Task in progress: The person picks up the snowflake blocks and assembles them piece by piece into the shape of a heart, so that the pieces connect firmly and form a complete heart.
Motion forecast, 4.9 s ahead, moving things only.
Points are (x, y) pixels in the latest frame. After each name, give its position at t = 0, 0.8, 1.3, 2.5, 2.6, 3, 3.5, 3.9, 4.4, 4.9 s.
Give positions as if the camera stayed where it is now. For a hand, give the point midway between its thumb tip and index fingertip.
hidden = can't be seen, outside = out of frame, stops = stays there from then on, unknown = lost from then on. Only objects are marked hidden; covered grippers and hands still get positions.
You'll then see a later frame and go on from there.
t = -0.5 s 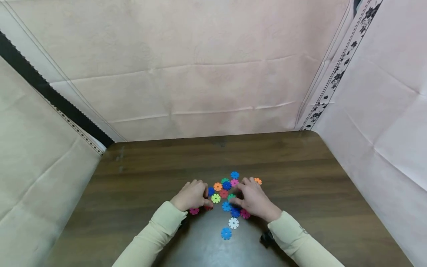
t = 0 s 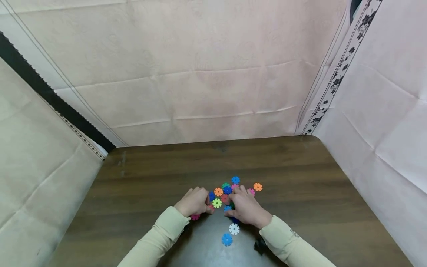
red snowflake block: (209, 208) (217, 178) (225, 170) (229, 170) (229, 170) (229, 169) (230, 163) (222, 154) stops
light blue snowflake block: (228, 209) (232, 174) (234, 167) (236, 167) (236, 167) (236, 167) (235, 162) (229, 158) (224, 159) (224, 161)
left hand: (209, 212) (216, 180) (224, 170) (229, 167) (229, 167) (230, 167) (229, 162) (222, 152) stops
right hand: (225, 212) (230, 175) (233, 169) (235, 167) (235, 167) (235, 167) (234, 163) (234, 159) (246, 186) (251, 190)

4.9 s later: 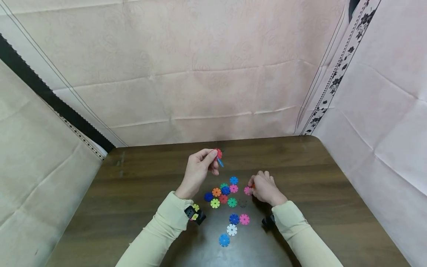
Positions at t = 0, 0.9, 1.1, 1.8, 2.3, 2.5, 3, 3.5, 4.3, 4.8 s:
red snowflake block: (218, 154) (221, 157) (223, 157) (224, 158) (225, 159) (225, 158) (220, 154) (217, 155) (208, 149) (208, 149)
light blue snowflake block: (220, 162) (221, 165) (222, 165) (223, 165) (225, 167) (225, 165) (220, 160) (213, 160) (212, 160) (211, 162)
pink snowflake block: (248, 191) (238, 157) (233, 155) (230, 156) (229, 156) (229, 155) (222, 150) (219, 151) stops
orange snowflake block: hidden (254, 189) (254, 189) (254, 189) (254, 189) (254, 189) (254, 189) (256, 187) (249, 185) (237, 158)
right hand: (248, 190) (235, 159) (232, 156) (231, 156) (230, 156) (230, 155) (240, 153) (255, 181) (247, 182) (238, 157)

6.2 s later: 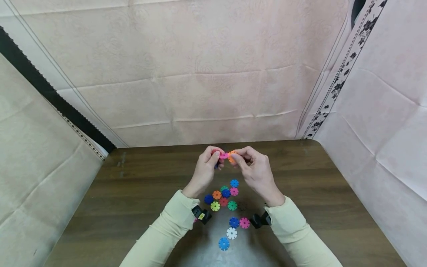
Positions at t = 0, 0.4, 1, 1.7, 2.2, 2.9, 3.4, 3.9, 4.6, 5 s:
red snowflake block: (216, 152) (216, 152) (228, 171) (223, 155) (222, 154) (221, 156) stops
light blue snowflake block: (217, 165) (224, 168) (236, 173) (228, 148) (225, 146) (225, 150) (228, 153) (230, 157) stops
pink snowflake block: (223, 156) (226, 155) (222, 154) (218, 152) (216, 154) (214, 157) (216, 159) stops
orange snowflake block: (232, 157) (234, 156) (232, 155) (209, 147) (206, 149) (206, 156) (208, 158) stops
pink snowflake block: (234, 191) (234, 191) (234, 191) (234, 191) (234, 191) (238, 173) (240, 145) (232, 149) stops
left hand: (220, 152) (223, 151) (232, 158) (214, 148) (217, 148) (220, 156) (227, 157) (230, 160) (229, 159) (227, 157)
right hand: (231, 156) (232, 153) (231, 147) (230, 189) (231, 189) (234, 175) (239, 143) (232, 144) stops

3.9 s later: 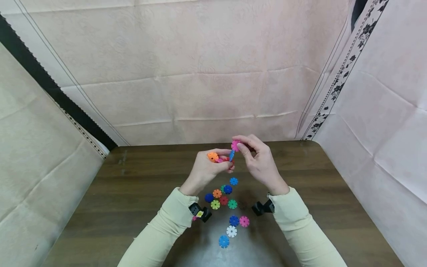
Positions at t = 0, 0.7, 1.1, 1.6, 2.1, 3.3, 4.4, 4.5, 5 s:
red snowflake block: (225, 159) (224, 158) (225, 157) (225, 160) (222, 155) (222, 156) (225, 166) (226, 167) (227, 169)
light blue snowflake block: (232, 156) (231, 156) (231, 155) (230, 151) (227, 148) (220, 149) (224, 157) (226, 158) (228, 161)
pink snowflake block: (220, 160) (220, 159) (220, 159) (217, 156) (214, 153) (214, 157) (218, 165) (218, 166) (220, 168)
orange snowflake block: (213, 156) (213, 155) (212, 155) (211, 153) (207, 150) (208, 161) (212, 167) (213, 169) hidden
pink snowflake block: (236, 145) (234, 147) (235, 147) (234, 143) (230, 139) (217, 139) (226, 148) (228, 150) (231, 151)
pink snowflake block: (244, 221) (244, 221) (244, 221) (244, 221) (244, 221) hidden (240, 154) stops
left hand: (231, 158) (231, 157) (229, 155) (228, 151) (224, 148) (218, 144) (223, 151) (224, 151) (228, 152)
right hand: (234, 143) (230, 146) (232, 145) (238, 147) (237, 207) (238, 210) (237, 158) stops

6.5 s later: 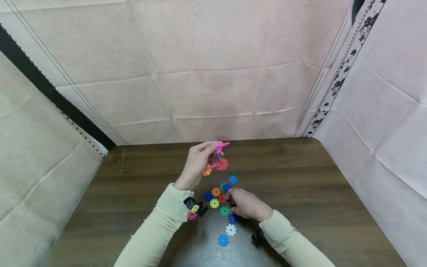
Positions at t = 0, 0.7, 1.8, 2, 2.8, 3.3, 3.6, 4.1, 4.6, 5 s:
red snowflake block: (222, 164) (222, 165) (221, 167) (223, 169) (223, 173) (224, 169) (223, 149) (219, 147) (211, 151) (204, 149)
light blue snowflake block: (218, 156) (219, 157) (219, 158) (221, 160) (223, 164) (225, 161) (229, 142) (225, 141) (218, 145) (210, 143)
pink snowflake block: (214, 165) (214, 167) (214, 168) (215, 170) (216, 174) (216, 170) (217, 143) (213, 142) (205, 145) (198, 144)
orange snowflake block: (207, 170) (206, 171) (206, 172) (207, 173) (208, 175) (208, 171) (210, 138) (207, 136) (199, 139) (191, 139)
pink snowflake block: (219, 148) (220, 148) (220, 151) (223, 152) (224, 155) (225, 152) (235, 135) (231, 134) (224, 139) (215, 137)
pink snowflake block: (225, 145) (226, 145) (227, 147) (229, 150) (231, 155) (233, 152) (241, 142) (237, 142) (230, 146) (222, 144)
dark blue snowflake block: (232, 218) (234, 213) (240, 154) (240, 151) (238, 154) (240, 153) (247, 147) (242, 147) (234, 151) (227, 149)
left hand: (218, 145) (219, 146) (220, 147) (223, 148) (227, 152) (223, 146) (212, 139) (221, 149) (226, 151) (222, 149)
right hand: (226, 208) (227, 203) (241, 154) (242, 148) (237, 150) (240, 148) (247, 145) (244, 145) (236, 149) (228, 162)

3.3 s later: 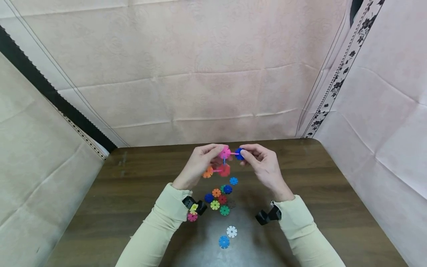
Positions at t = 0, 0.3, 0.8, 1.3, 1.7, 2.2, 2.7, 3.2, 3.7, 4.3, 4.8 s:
red snowflake block: (225, 171) (224, 150) (219, 148) (211, 153) (204, 151) (201, 149) stops
light blue snowflake block: (225, 162) (229, 143) (225, 142) (218, 146) (210, 145) (207, 142) stops
pink snowflake block: (217, 171) (217, 144) (213, 143) (205, 147) (198, 145) (195, 144) stops
orange snowflake block: (208, 172) (210, 139) (207, 137) (199, 141) (191, 140) (188, 139) stops
pink snowflake block: (225, 153) (235, 136) (231, 136) (224, 140) (215, 138) (212, 136) stops
pink snowflake block: (234, 154) (242, 143) (237, 143) (230, 147) (222, 145) (219, 143) (219, 142) stops
dark blue snowflake block: (240, 154) (246, 148) (242, 148) (234, 153) (227, 150) (224, 148) (224, 147) stops
green snowflake block: (225, 211) (225, 211) (225, 211) (225, 211) (225, 211) (226, 205) (227, 201) (226, 199) (230, 156) stops
left hand: (224, 148) (212, 140) (222, 150) (226, 153) (222, 151) (219, 149) stops
right hand: (240, 149) (247, 146) (244, 146) (236, 150) (229, 163) (224, 196) (225, 201) (224, 196) (229, 161) stops

